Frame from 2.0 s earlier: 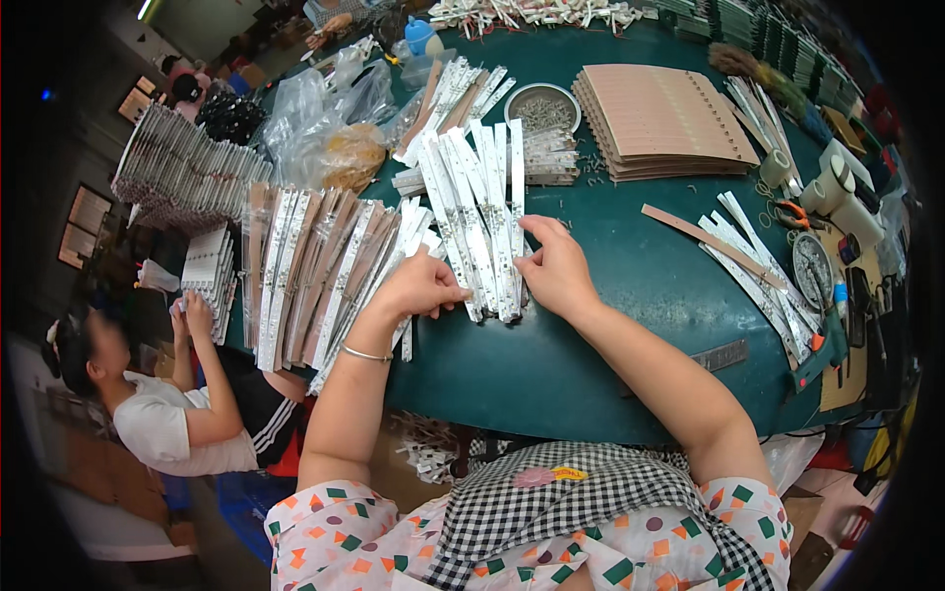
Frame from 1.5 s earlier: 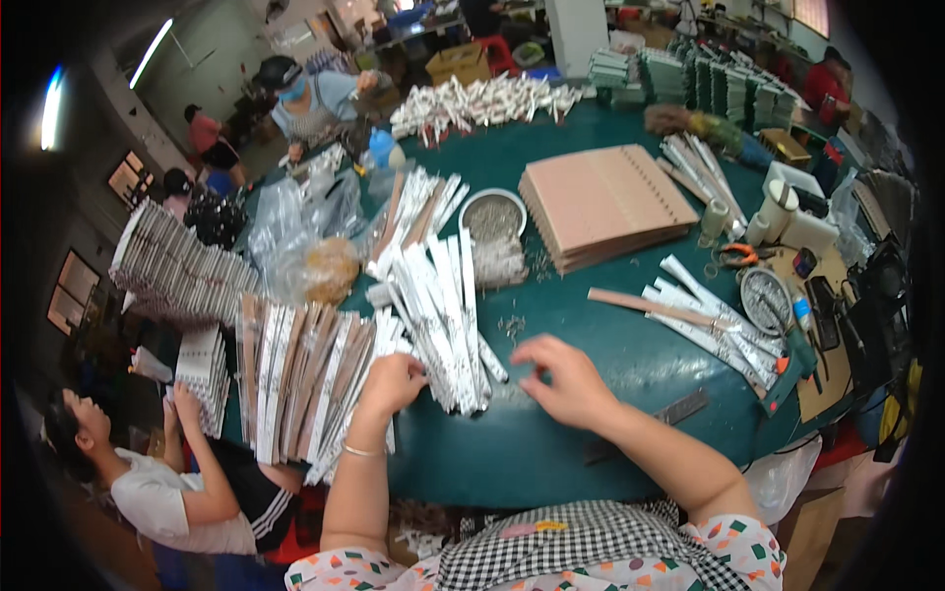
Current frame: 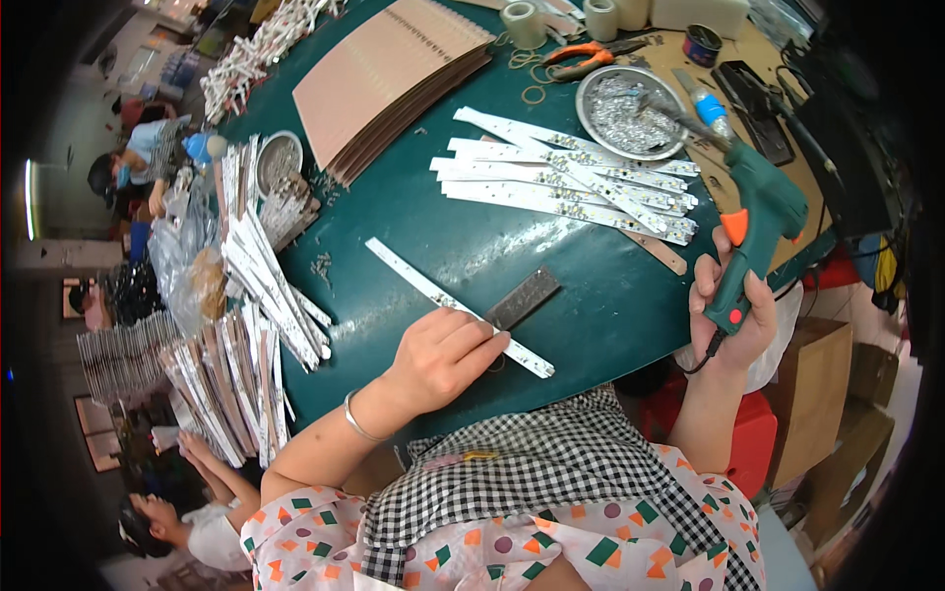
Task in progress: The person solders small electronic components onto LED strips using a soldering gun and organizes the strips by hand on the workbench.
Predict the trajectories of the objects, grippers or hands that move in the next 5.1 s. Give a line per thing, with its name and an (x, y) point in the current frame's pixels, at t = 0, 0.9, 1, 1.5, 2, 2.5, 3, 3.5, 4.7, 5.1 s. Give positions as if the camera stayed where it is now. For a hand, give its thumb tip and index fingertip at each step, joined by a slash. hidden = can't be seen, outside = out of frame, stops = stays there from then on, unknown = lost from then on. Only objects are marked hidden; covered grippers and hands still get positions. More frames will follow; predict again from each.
green soldering gun: (756, 204) (824, 243) (826, 239) (845, 312) (830, 330) (850, 405) (553, 255) (548, 255) (553, 318) (597, 284)
white LED strip with tan back: hidden hidden hidden hidden hidden (423, 331) (414, 305) (422, 298) (467, 285) (482, 291)
white LED strip with tan back: hidden hidden hidden hidden hidden hidden (409, 336) (412, 330) (419, 319) (431, 314)
white LED strip with tan back: hidden hidden hidden hidden hidden hidden (401, 319) (410, 319) (422, 320) (423, 316)
left hand: (481, 350)/(503, 337) (586, 230)/(606, 178) (583, 229)/(607, 181) (577, 218)/(603, 191) (545, 208)/(552, 203) (433, 351)/(448, 348) (427, 358)/(442, 343) (420, 363)/(436, 337) (456, 353)/(460, 334) (472, 295)/(493, 275)
right hand: (753, 274)/(731, 223) (792, 305)/(798, 248) (789, 302)/(799, 255) (795, 368)/(816, 313) (771, 387)/(809, 336) (737, 438)/(803, 375) (550, 312)/(561, 250) (549, 313)/(550, 247) (555, 365)/(554, 310) (579, 339)/(607, 278)

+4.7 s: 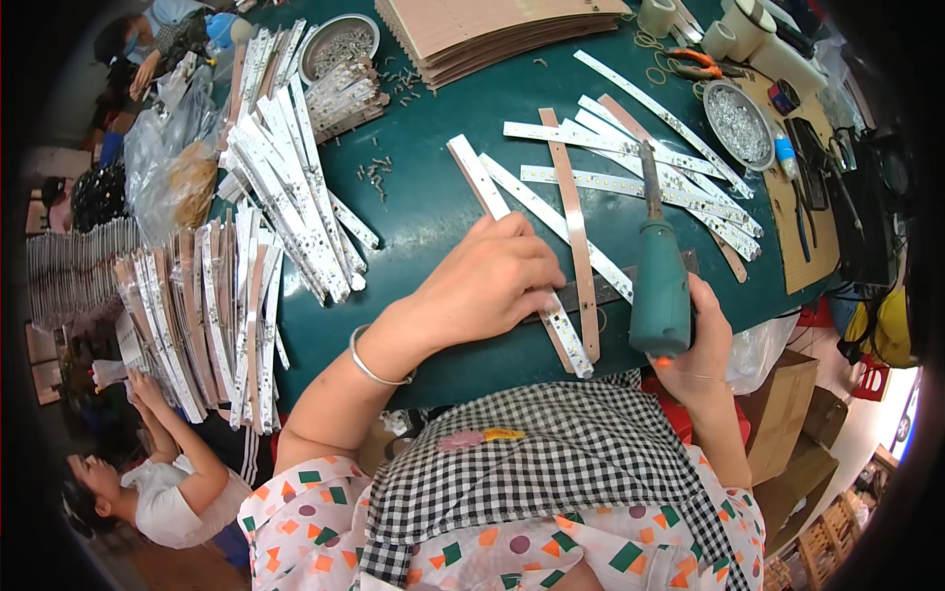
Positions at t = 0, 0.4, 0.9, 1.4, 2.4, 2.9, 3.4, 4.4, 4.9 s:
green soldering gun: (659, 281) (691, 259) (696, 248) (710, 238) (736, 277) (723, 297) (624, 339) (716, 311) (706, 326)
white LED strip with tan back: (561, 228) (561, 228) (605, 192) (600, 212) (600, 212) (603, 215) (608, 222) stops
white LED strip with tan back: (574, 229) (590, 239) (569, 239) (574, 242) (574, 242) (574, 242) (574, 242) (575, 251) (600, 268)
white LED strip with tan back: (520, 254) (536, 251) (536, 251) (536, 251) (536, 251) (536, 251) (539, 249) (565, 265) (565, 265)
white LED strip with tan back: (511, 257) (512, 254) (512, 254) (519, 248) (518, 233) (534, 250) (518, 254) (547, 272) (547, 272)
left hand: (543, 303)/(556, 281) (576, 241)/(601, 225) (561, 262)/(584, 242) (542, 333)/(554, 292) (528, 307)/(563, 298) (559, 339)/(581, 311) (548, 323)/(550, 263) (564, 337)/(566, 297) (586, 273)/(604, 258)
right hand: (639, 330)/(671, 272) (660, 308)/(704, 255) (651, 298)/(707, 249) (673, 283)/(709, 254) (674, 321)/(711, 280) (653, 339)/(680, 315) (587, 387)/(624, 334) (648, 357)/(691, 320) (655, 364)/(700, 318)

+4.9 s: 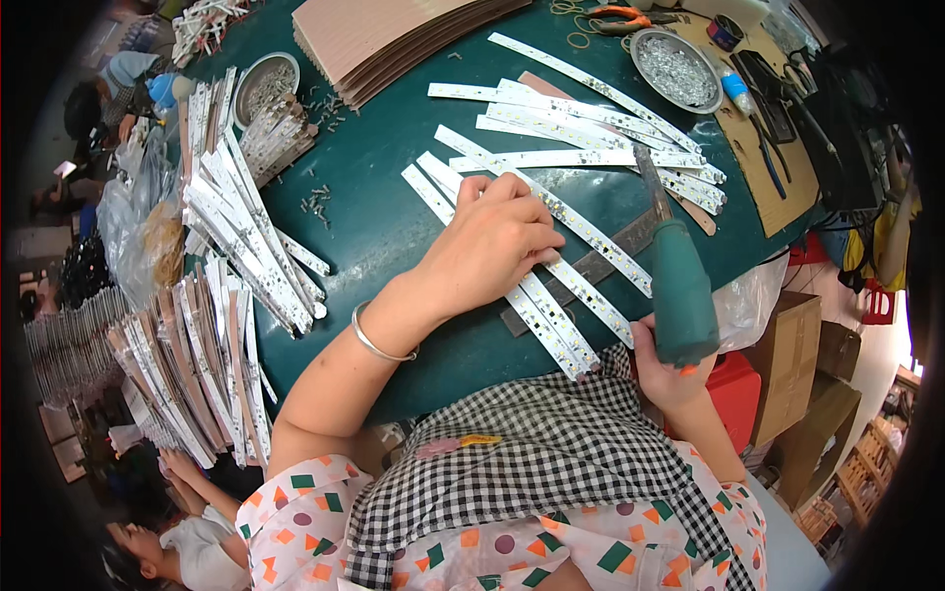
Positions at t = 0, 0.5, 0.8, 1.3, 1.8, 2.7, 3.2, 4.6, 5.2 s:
green soldering gun: (679, 288) (707, 236) (720, 262) (778, 250) (794, 215) (639, 233) (628, 245) (680, 267) (660, 288)
white LED strip with tan back: (542, 251) (546, 239) (517, 223) stops
small electronic component: hidden hidden hidden hidden (393, 199) (564, 296) (563, 314) (474, 263) (477, 263)
left hand: (539, 258)/(553, 239) (534, 251)/(536, 235) (372, 208)/(371, 191) (362, 192)/(364, 176) (397, 199)/(391, 193) (547, 301)/(549, 295) (554, 333)/(552, 313) (469, 270)/(469, 264) (471, 273)/(470, 270)
right hand: (633, 337)/(671, 281) (661, 287)/(684, 263) (664, 316)/(688, 284) (732, 301)/(766, 261) (726, 297)/(767, 229) (590, 318)/(587, 282) (584, 307)/(579, 295) (649, 354)/(649, 280) (633, 370)/(633, 314)

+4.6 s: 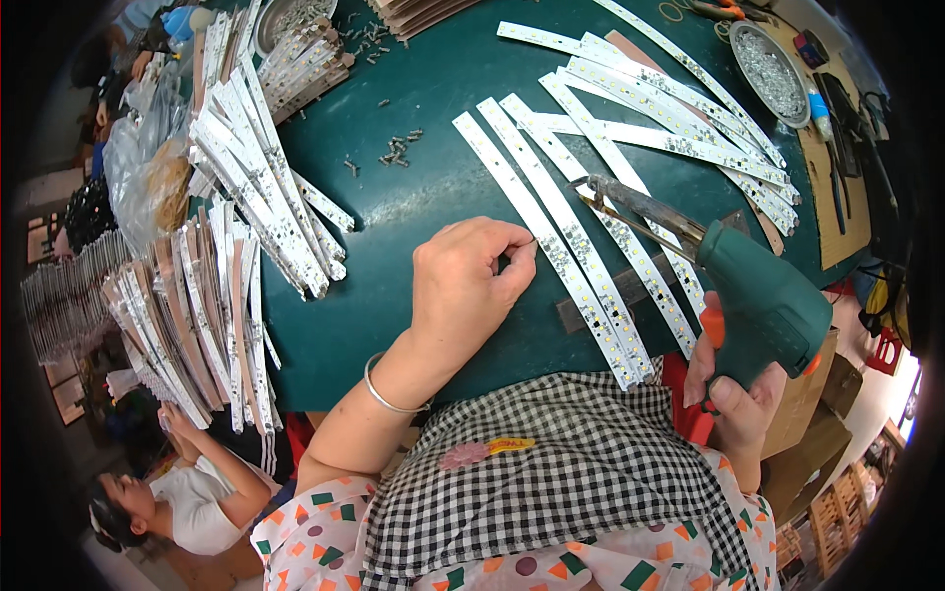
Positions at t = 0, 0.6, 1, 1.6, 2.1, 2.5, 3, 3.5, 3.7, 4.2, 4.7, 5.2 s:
green soldering gun: (758, 293) (727, 306) (732, 305) (753, 294) (778, 281) (785, 277) (731, 258) (697, 268) (695, 281) (715, 262) (767, 267) (770, 279)
small electronic component: hidden hidden hidden hidden hidden (410, 163) (583, 304) (614, 328) (615, 329) (591, 316) (557, 228) (562, 228)
left hand: (522, 245)/(522, 238) (523, 249)/(523, 246) (525, 250)/(525, 247) (529, 249)/(530, 240) (411, 184)/(409, 172) (403, 169)/(400, 157) (580, 317)/(578, 291) (603, 342)/(600, 328) (606, 340)/(603, 329) (570, 311)/(583, 297) (539, 234)/(546, 227) (547, 233)/(550, 226)
right hand: (716, 385)/(716, 293) (684, 389)/(691, 326) (684, 385)/(698, 328) (704, 380)/(715, 302) (733, 368)/(741, 284) (735, 369)/(740, 281) (651, 351)/(673, 261) (623, 339)/(627, 314) (616, 341)/(624, 319) (633, 331)/(655, 283) (683, 341)/(713, 268) (692, 351)/(721, 279)

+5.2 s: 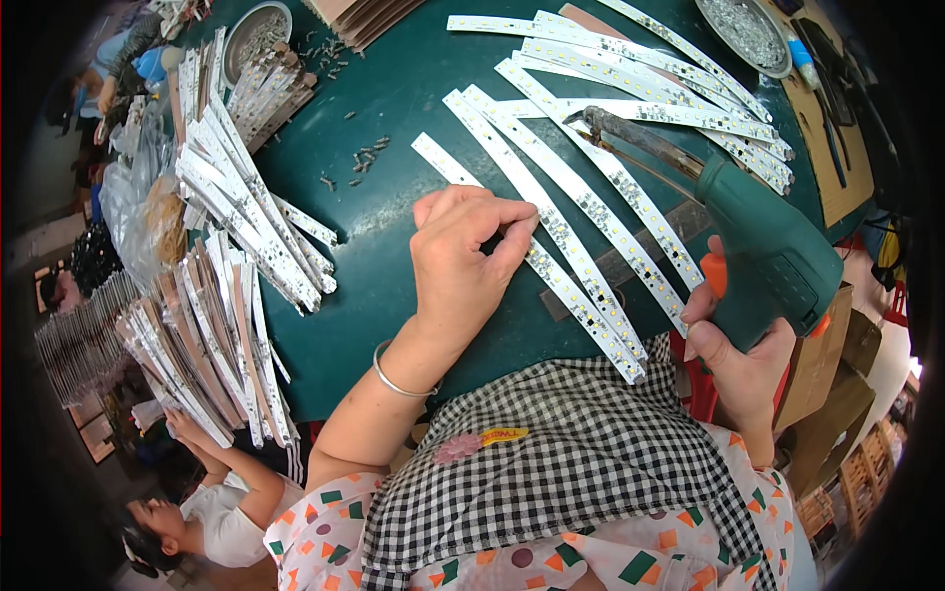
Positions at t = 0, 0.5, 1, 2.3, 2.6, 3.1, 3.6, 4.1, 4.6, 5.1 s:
green soldering gun: (765, 244) (754, 257) (762, 268) (744, 281) (739, 275) (738, 274) (759, 259) (774, 244) (856, 163) (833, 166)
left hand: (524, 222)/(526, 214) (520, 222)/(524, 215) (520, 222)/(524, 217) (525, 224)/(529, 217) (524, 218)/(528, 216) (525, 219)/(528, 218) (526, 220)/(531, 218) (528, 218)/(532, 217) (519, 225)/(518, 212) (383, 140)/(373, 136)
right hand: (685, 329)/(713, 249) (684, 342)/(713, 258) (698, 349)/(722, 266) (694, 362)/(711, 286) (689, 359)/(701, 290) (686, 355)/(700, 299) (708, 350)/(723, 276) (728, 333)/(736, 256) (834, 198)/(822, 153) (797, 214)/(803, 163)

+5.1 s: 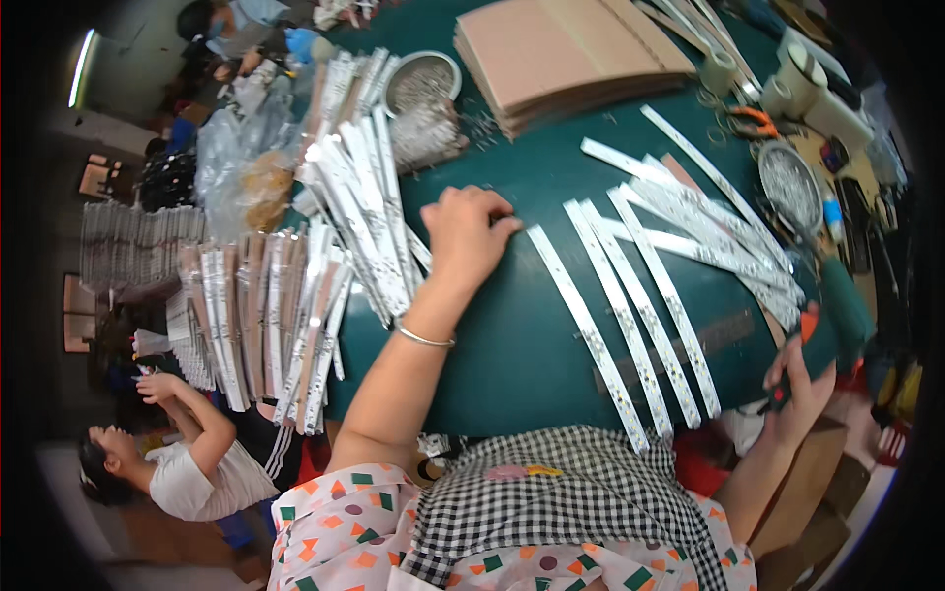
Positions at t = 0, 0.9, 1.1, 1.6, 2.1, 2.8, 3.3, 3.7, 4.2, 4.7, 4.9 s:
green soldering gun: (834, 313) (800, 319) (754, 327) (741, 340) (776, 360) (783, 367) (758, 379) (762, 373) (774, 373) (775, 374) (784, 366)
small electronic component: hidden (629, 318) (663, 365) (668, 383) (636, 307) stops
left hand: (512, 219)/(505, 212) (622, 320)/(628, 309) (652, 367)/(657, 354) (655, 391)/(660, 380) (622, 307)/(628, 305) stops
right hand: (797, 349)/(813, 311) (732, 378)/(760, 319) (690, 379)/(709, 340) (671, 390)/(692, 361) (704, 406)/(740, 354) (723, 415)/(750, 362) (712, 434)/(725, 395) (717, 431)/(735, 385) (721, 431)/(738, 387) (723, 432)/(739, 387) (738, 423)/(757, 372)

